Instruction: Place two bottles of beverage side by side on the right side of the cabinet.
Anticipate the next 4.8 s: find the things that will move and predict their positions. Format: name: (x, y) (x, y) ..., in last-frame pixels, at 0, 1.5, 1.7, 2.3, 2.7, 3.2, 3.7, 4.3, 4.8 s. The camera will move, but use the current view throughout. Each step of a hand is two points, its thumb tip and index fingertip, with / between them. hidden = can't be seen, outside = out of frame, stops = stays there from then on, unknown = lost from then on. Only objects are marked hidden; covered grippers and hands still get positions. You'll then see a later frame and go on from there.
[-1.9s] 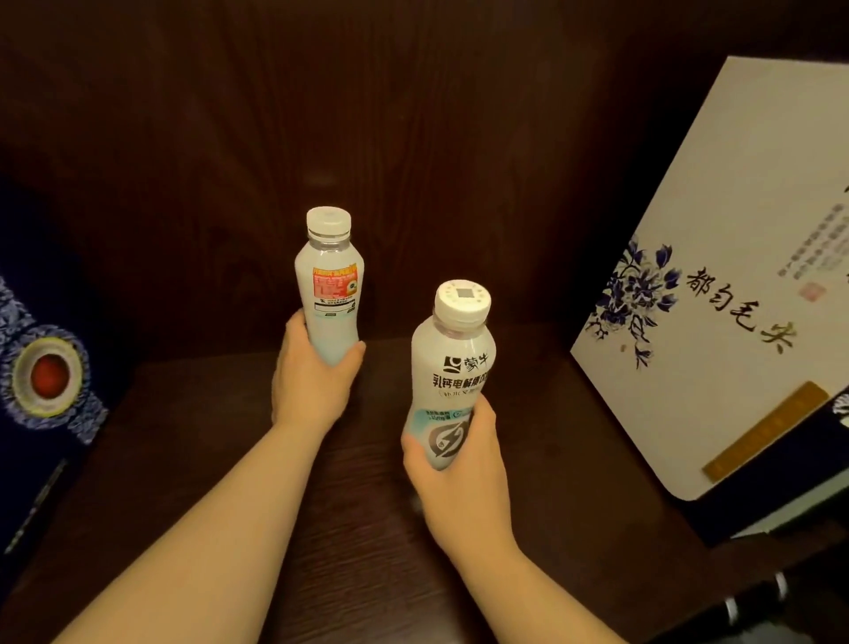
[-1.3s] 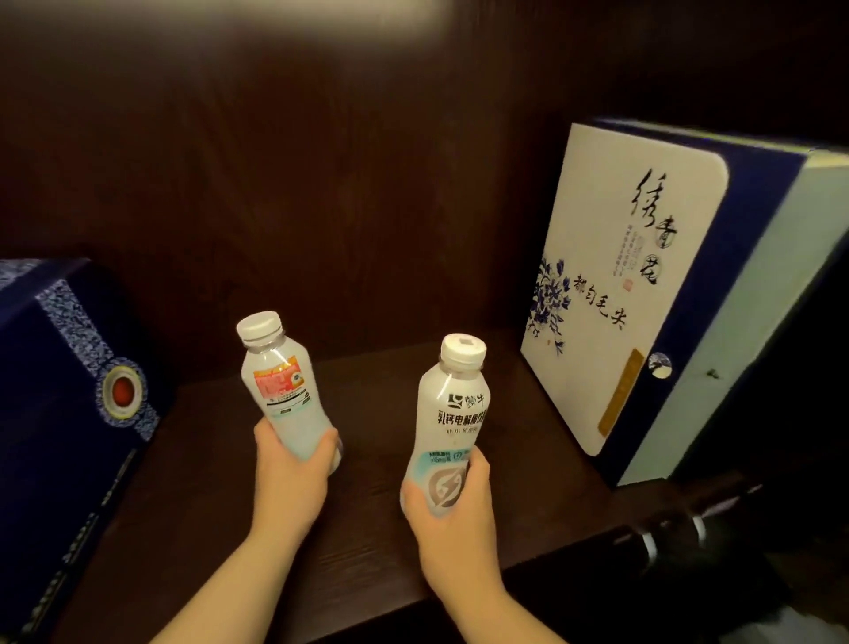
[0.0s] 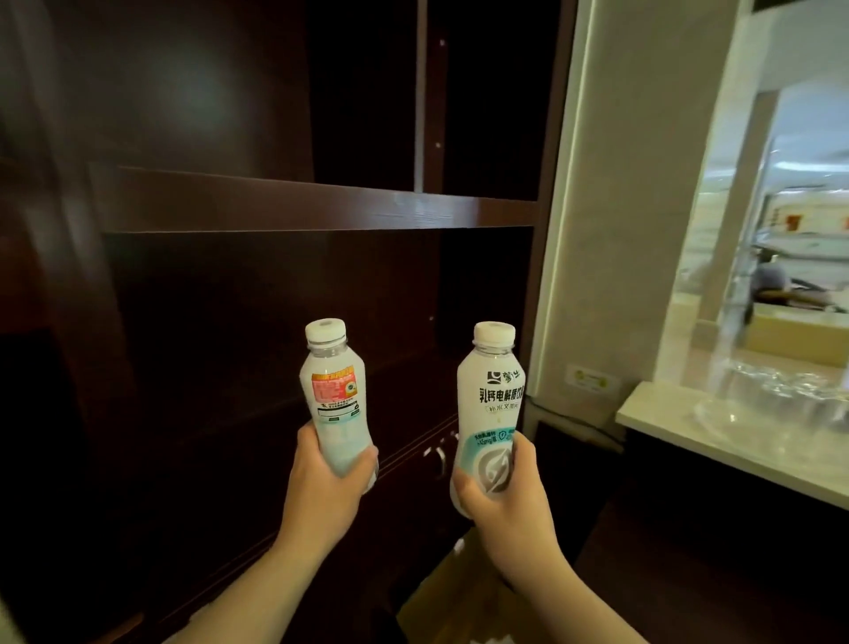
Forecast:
white drink bottle with teal label: (338, 406) (359, 381) (359, 380) (358, 383) (357, 381) (360, 381) (361, 380) (362, 381) (374, 387)
white drink bottle with teal label: (488, 416) (411, 380) (415, 385) stops
left hand: (376, 450)/(335, 419) (376, 396)/(358, 389) (376, 399)/(357, 391) (381, 403)/(347, 396) (381, 400)/(344, 397) (380, 403)/(351, 397) (384, 400)/(349, 396) (384, 402)/(352, 396) (395, 408)/(369, 402)
right hand: (451, 470)/(488, 431) (407, 407)/(414, 384) (410, 411)/(416, 389) stops

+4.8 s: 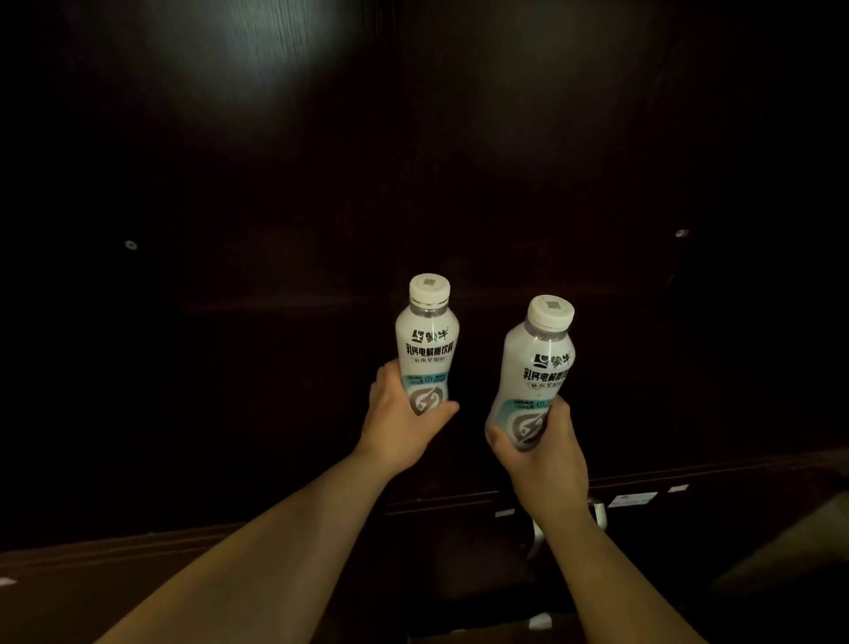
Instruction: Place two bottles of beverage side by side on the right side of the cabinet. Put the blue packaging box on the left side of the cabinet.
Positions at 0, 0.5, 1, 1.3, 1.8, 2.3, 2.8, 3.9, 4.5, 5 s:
white drink bottle with teal label: (427, 348) (440, 383) (443, 387) (447, 389) (449, 386) (451, 388) (451, 388) hidden hidden hidden
white drink bottle with teal label: (533, 373) (529, 378) (523, 386) (517, 389) (519, 388) (520, 387) (520, 387) hidden hidden hidden
left hand: (455, 406)/(415, 367) (460, 449)/(427, 398) (450, 461)/(424, 402) (450, 467)/(432, 408) (445, 460)/(425, 400) (447, 465)/(429, 407) (461, 467)/(419, 392) unknown
right hand: (488, 433)/(532, 395) (487, 442)/(528, 396) (492, 463)/(522, 399) (485, 469)/(515, 408) (484, 467)/(517, 406) (487, 463)/(515, 403) (487, 467)/(538, 386) unknown

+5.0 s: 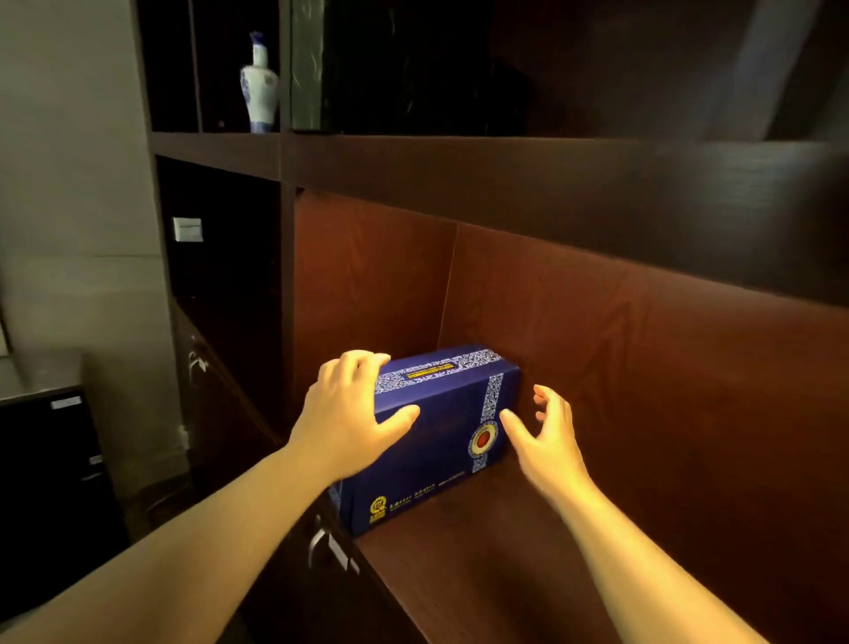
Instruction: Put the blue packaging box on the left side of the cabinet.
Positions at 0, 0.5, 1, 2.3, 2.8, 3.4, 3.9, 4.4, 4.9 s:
blue patterned packaging box: (424, 438) (422, 439) (434, 445) (505, 530) (509, 543) (512, 548) (517, 550) (520, 550) (525, 550)
left hand: (416, 405)/(385, 358) (400, 423)/(390, 375) (389, 389)/(380, 367) (408, 397)/(408, 392) (404, 400)/(410, 398) (401, 400)/(406, 397) stops
right hand: (503, 412)/(532, 386) (498, 368)/(526, 365) (526, 385)/(537, 392) (635, 569)/(619, 567) (630, 596)/(613, 587) (622, 596)/(604, 592) (618, 599)/(605, 593) (626, 605)/(605, 598) (632, 604)/(613, 594)

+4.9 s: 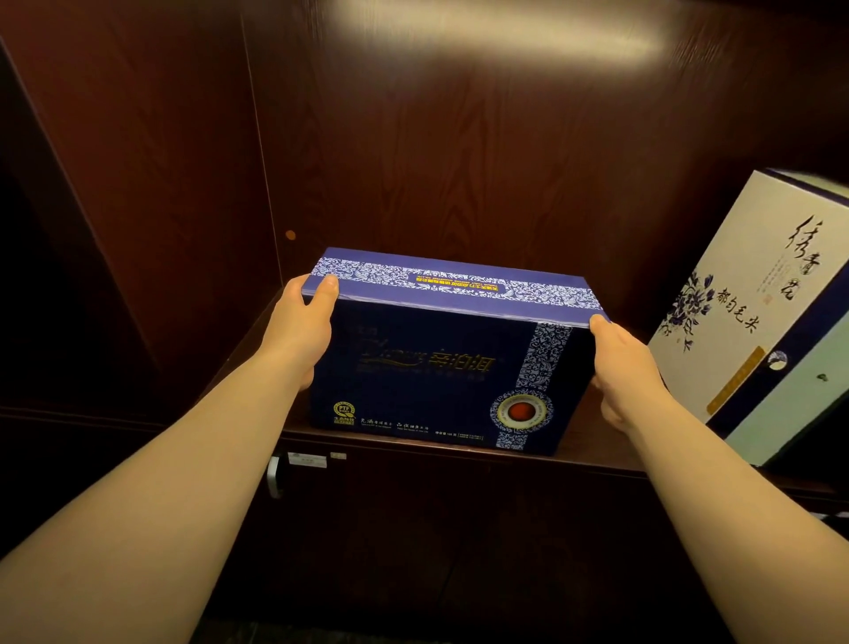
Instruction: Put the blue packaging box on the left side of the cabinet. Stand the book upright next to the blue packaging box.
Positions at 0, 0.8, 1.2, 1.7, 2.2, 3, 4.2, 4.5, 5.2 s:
blue patterned packaging box: (448, 357) (448, 357) (467, 349) stops
white and blue floral book-shaped box: (753, 316) (753, 316) (753, 316) (753, 316) outside outside outside outside outside
left hand: (327, 274)/(317, 273) (329, 273)/(316, 260) (452, 246)/(440, 210) (731, 218)/(711, 204) (760, 173)/(743, 193) (718, 156)/(690, 177) (739, 243)/(676, 188) (736, 258)/(675, 196) (729, 265)/(662, 198)
right hand: (598, 318)/(580, 323) (583, 320)/(573, 323) (674, 348)/(698, 336) (833, 307)/outside (794, 308)/outside outside outside (845, 359)/(842, 342) (821, 360)/(816, 342)

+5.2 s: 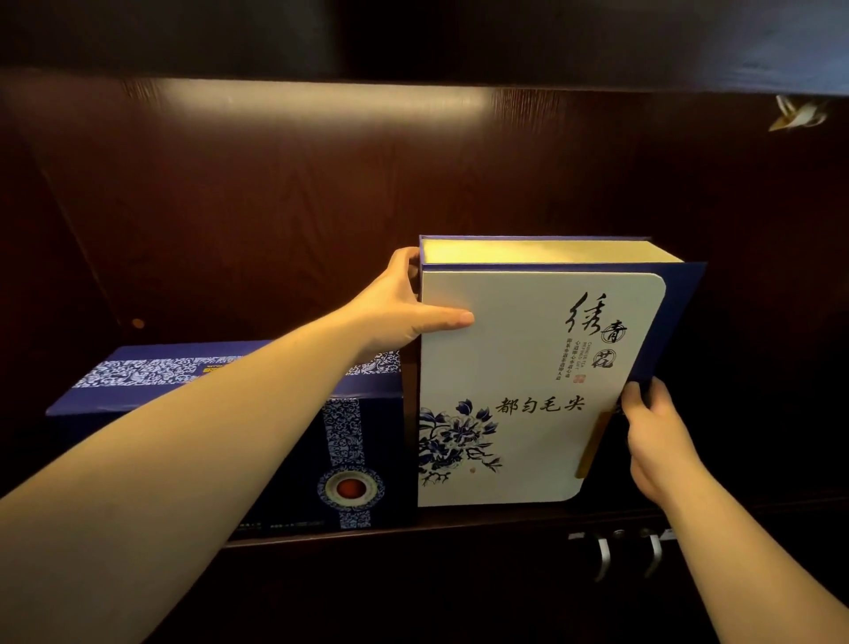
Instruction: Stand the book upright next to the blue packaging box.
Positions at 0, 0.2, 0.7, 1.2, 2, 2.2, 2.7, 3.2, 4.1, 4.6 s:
left hand: (472, 320)/(434, 254) (470, 318)/(429, 253) (164, 324)/(114, 316) (124, 378)/(124, 386) (155, 324)/(105, 315) (337, 319)/(317, 272) (453, 351)/(425, 299) (456, 356)/(429, 303) (344, 424)/(361, 333) (355, 426)/(358, 333)
right hand: (627, 383)/(619, 365) (624, 383)/(622, 367) (648, 370)/(614, 367) (634, 385)/(594, 376) (641, 376)/(607, 373) (642, 387)/(615, 388) (625, 400)/(610, 418) (637, 404)/(618, 424) (567, 437)/(598, 419) (563, 436)/(613, 421)

